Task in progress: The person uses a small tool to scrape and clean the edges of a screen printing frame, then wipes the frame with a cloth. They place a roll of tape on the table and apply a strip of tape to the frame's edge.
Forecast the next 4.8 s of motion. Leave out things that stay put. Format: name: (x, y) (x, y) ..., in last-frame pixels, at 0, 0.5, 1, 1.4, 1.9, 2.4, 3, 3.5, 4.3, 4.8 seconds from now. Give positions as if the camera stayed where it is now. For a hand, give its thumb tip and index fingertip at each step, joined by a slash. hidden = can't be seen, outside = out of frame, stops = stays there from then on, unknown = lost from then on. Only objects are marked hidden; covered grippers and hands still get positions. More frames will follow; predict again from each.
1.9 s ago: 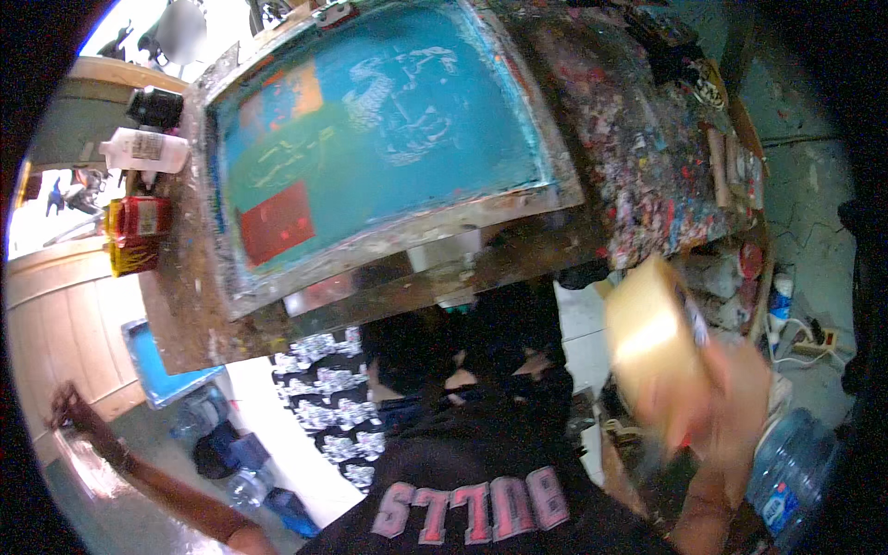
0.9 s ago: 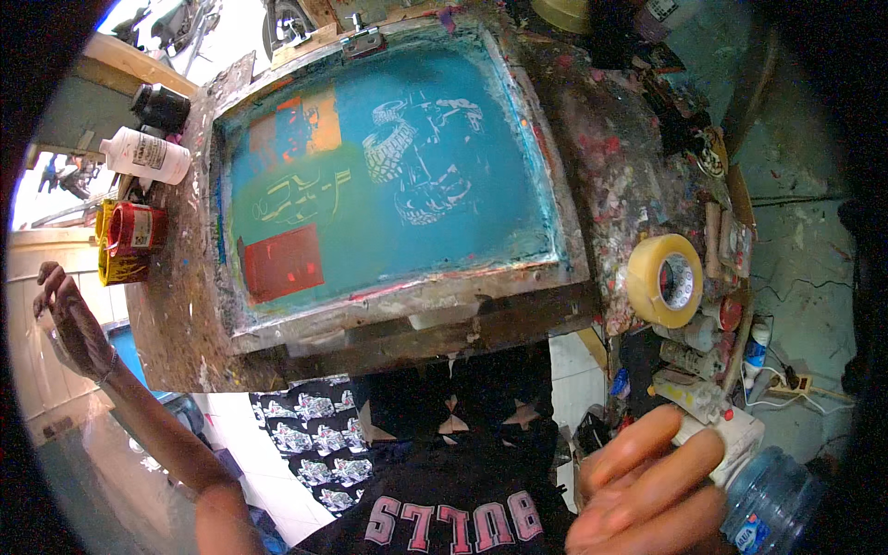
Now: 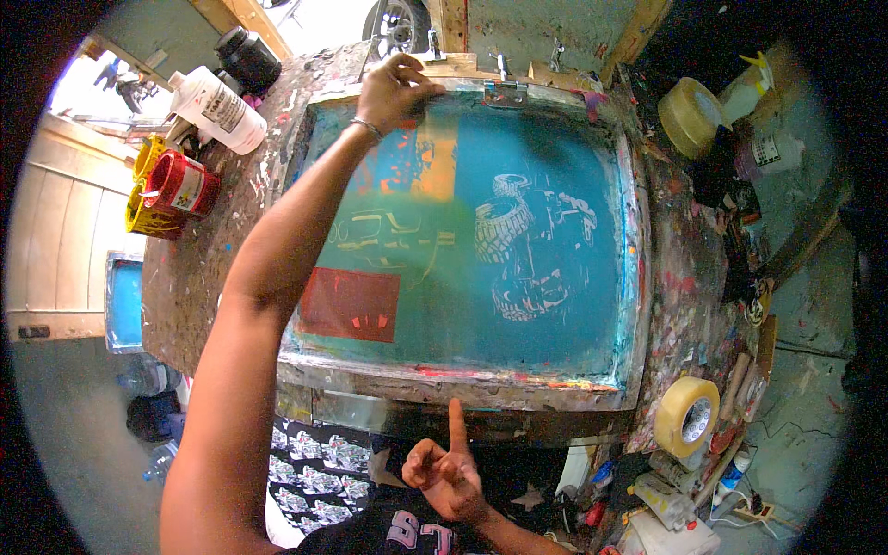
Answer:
strip of clear tape: (447, 250) (446, 250) (442, 252) (444, 251) (447, 264) (510, 239) (457, 242) (445, 251) (459, 251) (454, 248)
left hand: (440, 89)/(424, 72) (467, 105)/(445, 94) (468, 112)/(450, 100) (448, 94)/(441, 96) (426, 90)/(423, 73) (489, 67)/(483, 48) (428, 76)/(382, 60) (445, 99)/(433, 95) (462, 116)/(455, 92) (456, 118)/(436, 87)
right hand: (454, 464)/(455, 402) (437, 473)/(449, 402) (421, 472)/(441, 400) (417, 480)/(444, 407) (437, 485)/(459, 411) (478, 493)/(495, 412) (451, 472)/(466, 395) (433, 472)/(447, 396) (421, 454)/(447, 386) (417, 444)/(439, 371)

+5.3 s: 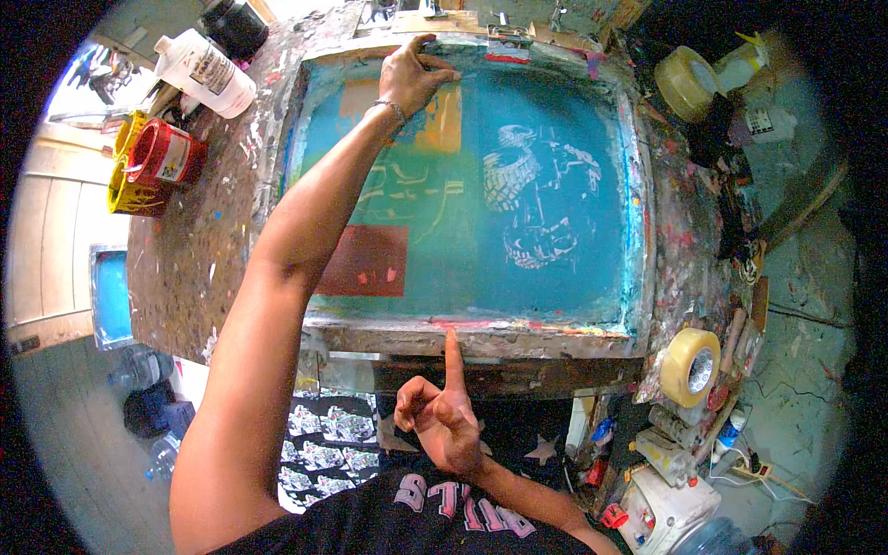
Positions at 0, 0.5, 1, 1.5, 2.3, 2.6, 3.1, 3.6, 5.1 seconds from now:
strip of clear tape: (459, 208) (458, 203) (455, 202) (455, 199) (453, 197) (448, 201) (458, 195) stops
left hand: (458, 75)/(434, 39) (458, 77)/(429, 40) (457, 75)/(431, 39) (460, 82)/(417, 50) (461, 181)/(425, 97) (462, 233)/(433, 139) (454, 304)/(459, 213) (456, 234)/(451, 173) (490, 116)/(464, 77)
right hand: (446, 403)/(450, 333) (439, 407)/(450, 333) (435, 405)/(448, 328) (429, 403)/(444, 327) (432, 403)/(445, 320) (419, 382)/(442, 315) (377, 425)/(366, 364) (417, 396)/(406, 370) (464, 404)/(451, 387)

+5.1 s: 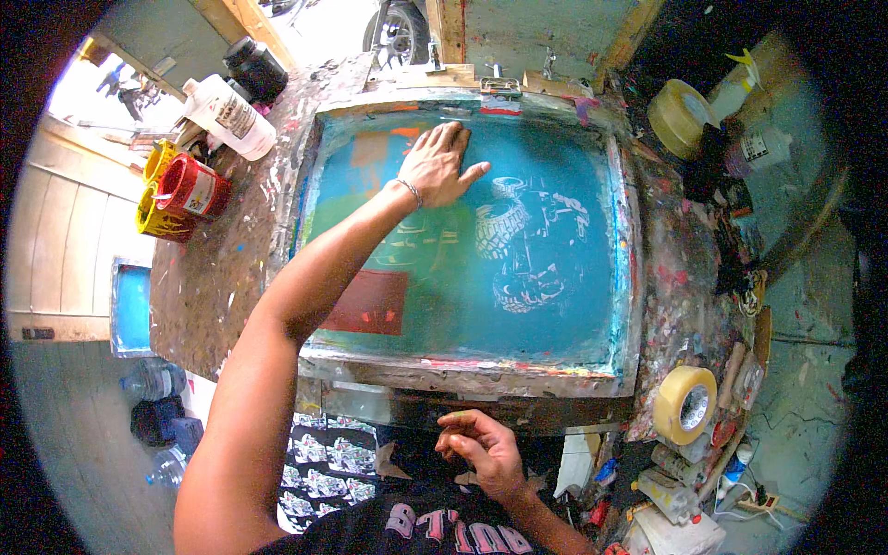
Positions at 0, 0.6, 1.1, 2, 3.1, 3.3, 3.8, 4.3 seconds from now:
roll of clear packing tape: (685, 404) (685, 404) (685, 404) (660, 469) (628, 546) outside (693, 440) (690, 421)
strip of clear tape: hidden hidden hidden (653, 428) outside outside (152, 470) (150, 497)
left hand: (487, 167)/(464, 129) (477, 132)/(462, 116) (528, 239)/(550, 197) (649, 425)/(652, 412) (47, 414)/(49, 381) unknown
right hand: (450, 435)/(440, 420) (483, 429)/(472, 414) (639, 432)/(646, 419) (639, 495)/(666, 477) outside outside (679, 437)/(688, 422) (665, 416)/(711, 396)

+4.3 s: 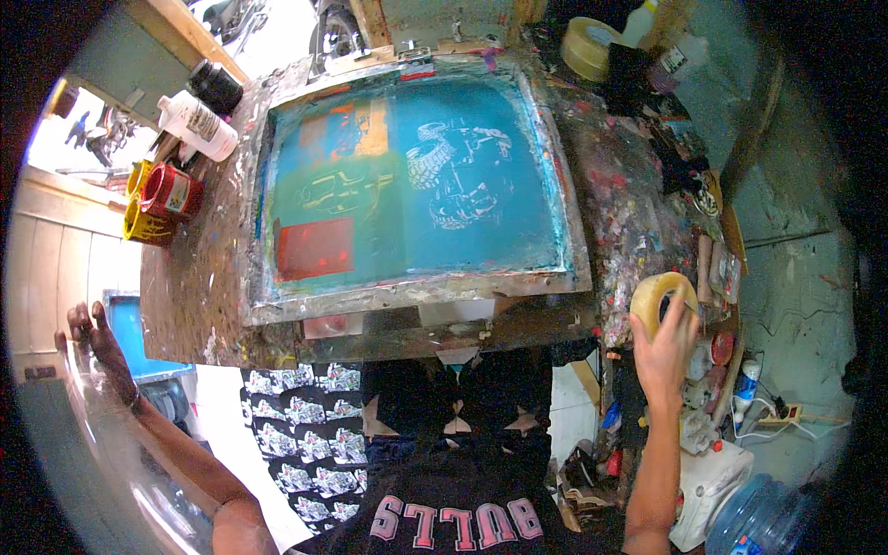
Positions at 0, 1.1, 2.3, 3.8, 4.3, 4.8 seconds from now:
strip of clear tape: (139, 465) (320, 174) (387, 194) (379, 197) (378, 188) (378, 185)
left hand: (74, 332)/(68, 308) (245, 68)/(247, 53) (373, 98)/(351, 66) (384, 177)/(352, 118) (389, 261)/(368, 183) (384, 256)/(373, 184)
right hand: (640, 314)/(682, 281) (411, 323)/(403, 287) (367, 343)/(377, 299) (337, 330)/(370, 289) (361, 284)/(367, 273) (305, 375)/(309, 342)

